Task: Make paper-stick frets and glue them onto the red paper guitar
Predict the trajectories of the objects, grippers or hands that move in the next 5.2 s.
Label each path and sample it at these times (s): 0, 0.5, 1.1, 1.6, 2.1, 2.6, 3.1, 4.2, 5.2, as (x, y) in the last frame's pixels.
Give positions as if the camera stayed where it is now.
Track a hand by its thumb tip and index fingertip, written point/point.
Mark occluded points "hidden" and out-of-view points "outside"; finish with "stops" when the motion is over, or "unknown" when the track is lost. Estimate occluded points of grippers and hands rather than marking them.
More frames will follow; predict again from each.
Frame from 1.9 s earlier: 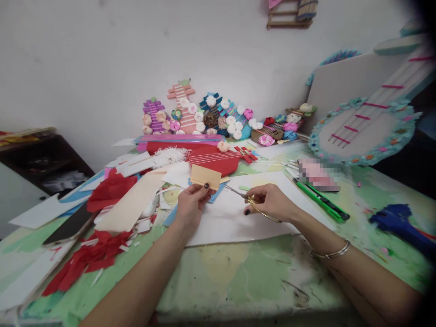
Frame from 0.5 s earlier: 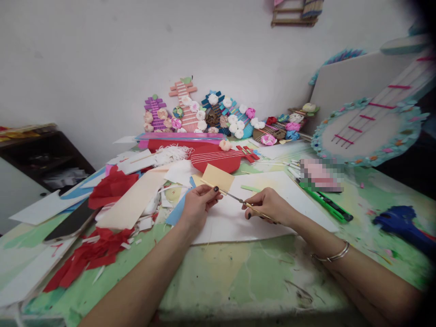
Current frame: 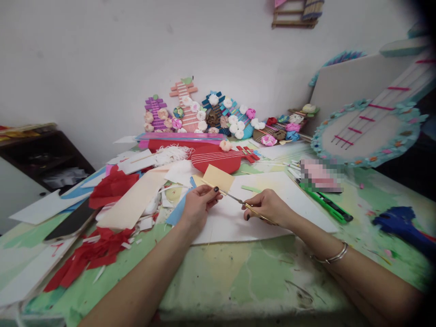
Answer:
gold-handled scissors: (247, 205) (246, 205) (243, 205) (240, 206) (239, 205) (238, 206) (237, 205) (263, 192) hidden
small yellow paper sheet: (219, 177) (219, 177) (226, 180) (226, 180) (231, 183) (232, 185) (235, 189) (262, 177) hidden
rolled yellow paper stick: (215, 187) (215, 187) (221, 190) (221, 190) (224, 193) (224, 194) (227, 196) (228, 196) (244, 198)
left hand: (221, 189)/(216, 191) (221, 188)/(216, 190) (227, 192)/(222, 187) (228, 194)/(226, 188) (231, 196)/(231, 189) (233, 198)/(233, 194) (235, 200)/(235, 198) (234, 199)/(235, 188) (236, 205)/(246, 197)
right hand: (242, 214)/(242, 217) (241, 215)/(240, 214) (236, 217)/(239, 217) (234, 215)/(237, 216) (233, 213)/(235, 216) (231, 212)/(235, 215) (230, 211)/(239, 215) (263, 188)/(264, 186) (248, 203)/(247, 197)

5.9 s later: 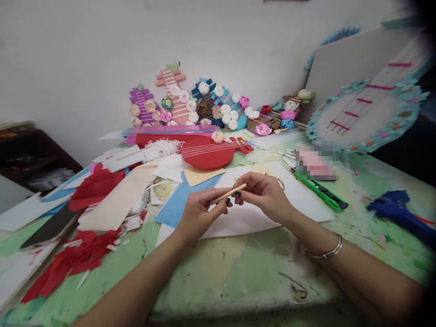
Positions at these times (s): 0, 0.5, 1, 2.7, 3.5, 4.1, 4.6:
rolled yellow paper stick: (229, 193) (227, 190) (227, 190) (237, 200) (233, 199) (239, 200) (240, 201)
blue hot glue gun: (398, 211) (398, 211) (398, 211) hidden (402, 211) (285, 233) (282, 233)
left hand: (228, 201)/(236, 190) (227, 195)/(230, 192) (226, 193)/(230, 191) (234, 210)/(237, 212) (227, 213)/(230, 211) (237, 212)/(235, 207) (238, 212)/(237, 211)

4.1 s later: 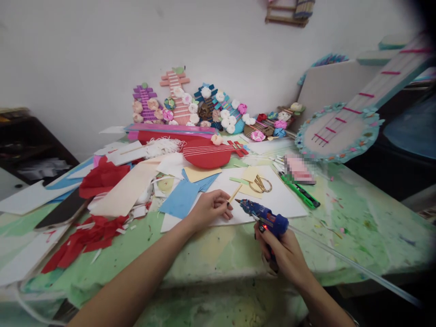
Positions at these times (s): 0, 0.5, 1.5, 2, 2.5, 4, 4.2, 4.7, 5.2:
blue hot glue gun: (268, 223) (266, 223) (267, 223) (264, 225) (266, 224) (264, 228) (278, 228) (341, 210) (344, 213)
right hand: (260, 228)/(256, 239) (257, 229)/(266, 249) (259, 229)/(263, 246) (257, 232)/(264, 250) (258, 231)/(265, 248) (257, 236)/(261, 250) (269, 235)/(265, 236) (334, 216)/(346, 223) (271, 198)/(264, 180)

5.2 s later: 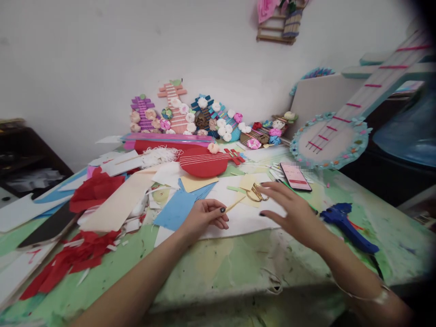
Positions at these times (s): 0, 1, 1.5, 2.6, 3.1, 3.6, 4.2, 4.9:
right hand: (267, 208)/(260, 190) (237, 210)/(233, 208) stops

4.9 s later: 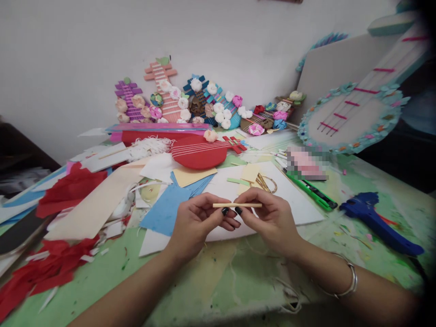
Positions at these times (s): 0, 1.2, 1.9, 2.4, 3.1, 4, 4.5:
left hand: (229, 210)/(230, 207) (223, 208)/(227, 204) (226, 211)/(230, 207) (231, 216)/(231, 210) (229, 218)/(227, 215) (231, 219)/(225, 217) (229, 212)/(225, 213)

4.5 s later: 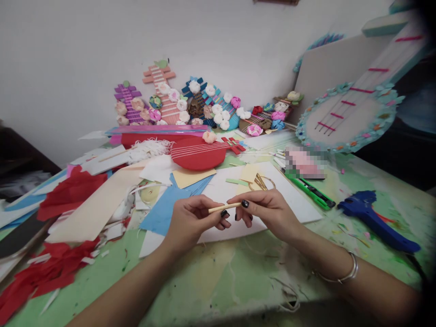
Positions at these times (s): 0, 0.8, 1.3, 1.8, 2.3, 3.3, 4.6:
rolled yellow paper stick: (229, 206) (225, 206) (226, 203) (226, 205) (227, 204) (227, 205) (188, 176)
left hand: (227, 213)/(223, 213) (226, 211)/(221, 208) (223, 208)/(224, 204) (222, 208)/(224, 205) (219, 208)/(224, 203) (217, 206)/(221, 207) (181, 181)/(187, 181)
right hand: (243, 204)/(231, 203) (240, 210)/(229, 205) (240, 207)/(228, 202) (240, 208)/(228, 202) (241, 208)/(230, 204) (242, 205)/(235, 204) (215, 148)/(216, 149)

